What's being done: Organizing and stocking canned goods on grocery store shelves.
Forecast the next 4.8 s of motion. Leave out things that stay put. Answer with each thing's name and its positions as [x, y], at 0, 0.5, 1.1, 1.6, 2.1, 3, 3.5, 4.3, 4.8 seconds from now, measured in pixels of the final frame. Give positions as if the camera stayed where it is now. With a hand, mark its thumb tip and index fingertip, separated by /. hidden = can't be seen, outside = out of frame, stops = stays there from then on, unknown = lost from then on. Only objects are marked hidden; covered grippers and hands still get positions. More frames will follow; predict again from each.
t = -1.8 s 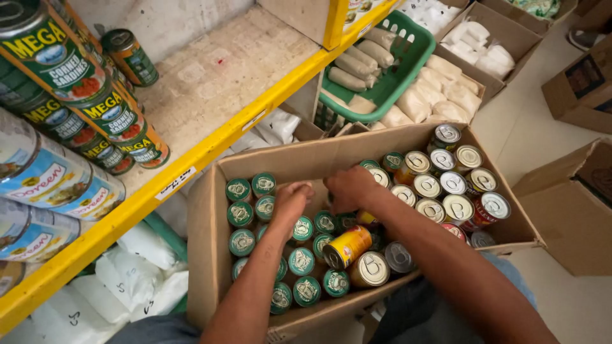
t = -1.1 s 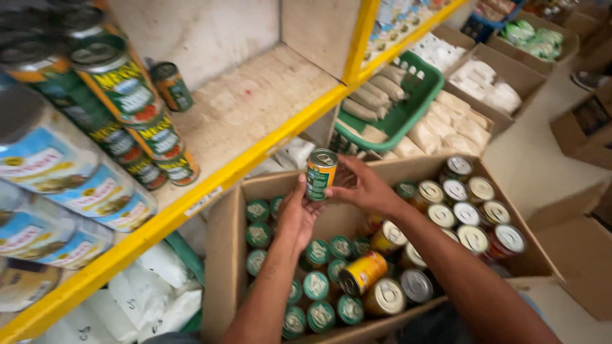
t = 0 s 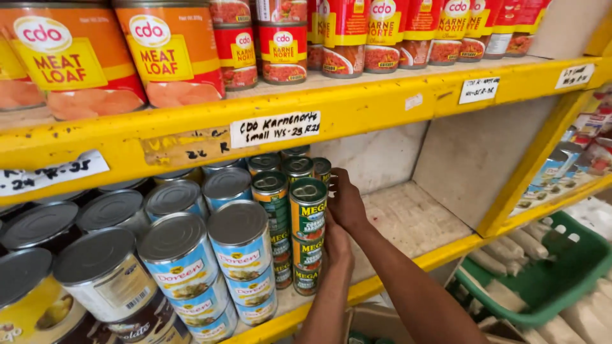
green Mega sardines can: outside outside outside outside outside outside [436, 287] [322, 153] [316, 155]
left hand: [326, 208]/[329, 200] [318, 201]/[333, 204] [400, 289]/[407, 276] outside outside outside [414, 298]/[421, 295] [321, 175]/[324, 163] [316, 173]/[318, 164]
right hand: [324, 194]/[330, 172] [328, 221]/[326, 203] [432, 318]/[415, 299] outside outside outside/[487, 336] [426, 311]/[434, 285] [322, 162]/[333, 144] [326, 175]/[333, 166]

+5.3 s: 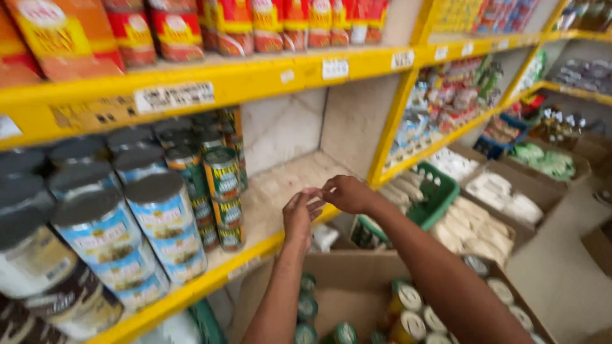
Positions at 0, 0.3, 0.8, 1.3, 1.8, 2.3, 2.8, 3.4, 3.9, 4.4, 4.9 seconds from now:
green Mega sardines can: [342, 334] [342, 334] outside [375, 293] [379, 299] [377, 300] [370, 285] [347, 241] [249, 186] [226, 195] [244, 194]
left hand: [303, 192]/[313, 189] [336, 258]/[344, 259] [352, 289]/[354, 294] [354, 282]/[360, 297] [363, 293]/[363, 297] [362, 293]/[362, 298] [351, 272]/[363, 293] [335, 258]/[339, 250] [255, 209]/[251, 196] [231, 211]/[232, 204] [249, 214]/[242, 206]
right hand: [323, 196]/[322, 191] [356, 260]/[349, 254] outside/[342, 339] [388, 304]/[379, 278] [382, 317]/[376, 285] [381, 317]/[377, 287] [380, 299]/[379, 267] [345, 260]/[351, 227] [249, 199]/[253, 182] [226, 207]/[237, 191] [269, 212]/[265, 199]

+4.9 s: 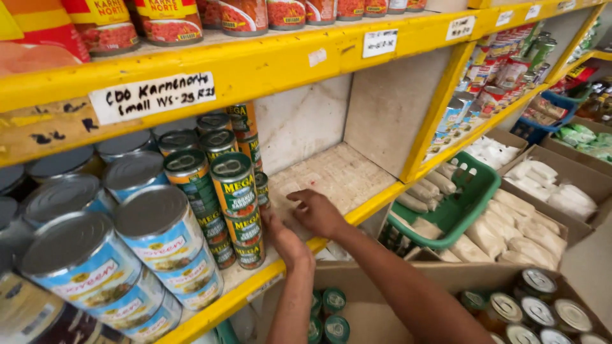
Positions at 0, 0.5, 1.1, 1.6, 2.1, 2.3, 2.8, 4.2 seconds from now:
green Mega sardines can: hidden hidden hidden [410, 289] [406, 288] [402, 282] [320, 193] [266, 166]
left hand: [273, 215]/[264, 205] [377, 254]/[376, 249] [411, 343]/[408, 338] [390, 280]/[403, 291] [385, 281]/[401, 288] [380, 274]/[396, 278] [305, 226]/[312, 214] [323, 242]/[317, 223]
right hand: [296, 211]/[290, 196] [389, 265]/[385, 258] outside [422, 308]/[420, 260] [421, 313]/[414, 274] [411, 307]/[406, 273] [324, 210]/[326, 182] [332, 236]/[323, 225]

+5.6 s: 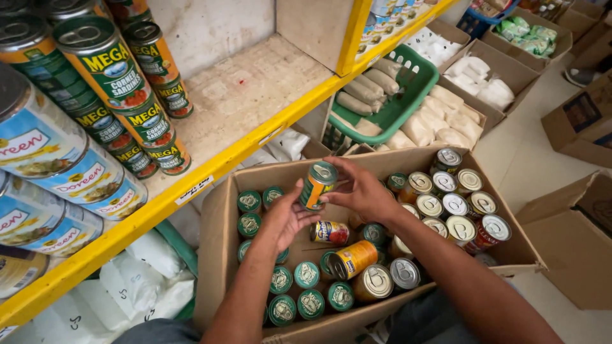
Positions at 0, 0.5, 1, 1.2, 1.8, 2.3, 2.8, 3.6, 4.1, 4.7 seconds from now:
green Mega sardines can: [318, 185] [314, 182] [264, 118] [209, 69] outside [120, 12] stops
green Mega sardines can: [273, 199] [273, 199] [273, 199] [273, 199] [273, 199] [273, 199] [273, 199] [285, 216] [322, 183] [309, 174]
left hand: [299, 182]/[316, 192] [294, 179]/[310, 189] [254, 152]/[259, 143] [210, 118]/[209, 100] [160, 78]/[160, 69] [159, 79]/[131, 52] [254, 155]/[257, 144] [268, 191]/[266, 192] [302, 194]/[312, 187] [286, 181]/[296, 183]
right hand: [324, 200]/[323, 160] [315, 205]/[312, 181] [264, 144]/[266, 120] [206, 97]/[211, 61] [110, 29]/outside [136, 50]/[146, 10] [255, 157]/[246, 145] [288, 232]/[286, 201] [318, 182]/[327, 166] [314, 188]/[311, 160]

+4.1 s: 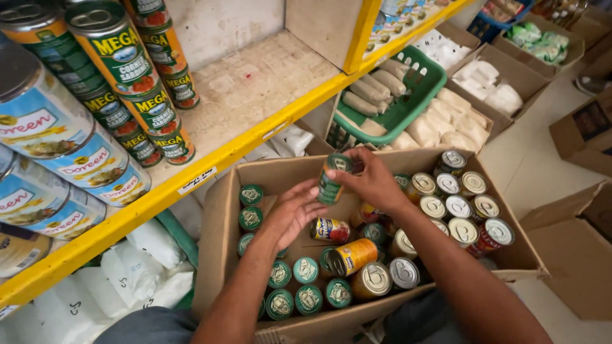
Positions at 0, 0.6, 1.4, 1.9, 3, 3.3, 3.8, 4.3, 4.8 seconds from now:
green Mega sardines can: [333, 179] [321, 168] [199, 100] [190, 109] [186, 103] stops
green Mega sardines can: [281, 249] [281, 249] [281, 249] [281, 249] [281, 249] [281, 248] [322, 188] [318, 188] [311, 191]
left hand: [314, 188]/[323, 182] [298, 174]/[307, 177] [207, 135]/[196, 114] [194, 134]/[184, 118] [301, 193]/[296, 205] [293, 190]/[290, 199] [302, 187]/[314, 196] [300, 180]/[314, 200] [295, 182]/[317, 192]
right hand: [331, 176]/[339, 161] [327, 182]/[325, 154] [199, 113]/[203, 87] [194, 123]/[195, 111] [317, 226]/[310, 212] [291, 261]/[284, 240] [326, 199]/[327, 169] [327, 201]/[323, 175] [317, 213]/[314, 179]

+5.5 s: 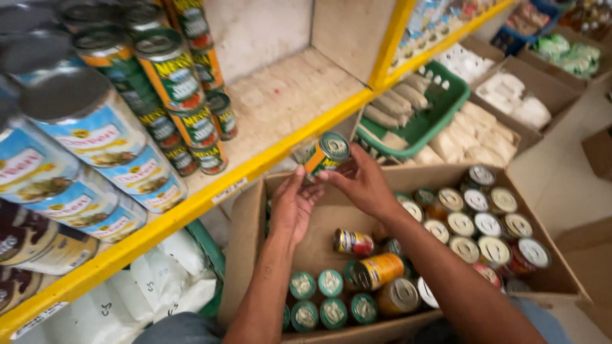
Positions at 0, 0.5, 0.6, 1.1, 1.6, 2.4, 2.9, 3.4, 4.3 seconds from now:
green Mega sardines can: [326, 157] [226, 81] [218, 82] [210, 82] stops
green Mega sardines can: [330, 283] [330, 283] [330, 283] [330, 283] [330, 283] [326, 274] [346, 208] [338, 195] [340, 182]
left hand: [301, 171]/[313, 170] [246, 138]/[226, 113] [241, 136]/[220, 110] [233, 133]/[210, 116] [239, 140]/[221, 122] [310, 212]/[313, 207] [326, 201]/[334, 203] [321, 187]/[333, 199] [318, 187]/[332, 190]
right hand: [323, 179]/[326, 153] [223, 97]/[238, 57] [214, 99]/[226, 56] [207, 102]/[210, 67] [235, 115]/[235, 84] [338, 286]/[316, 266] [347, 208]/[355, 198] [355, 202]/[348, 171] [349, 196]/[347, 163]

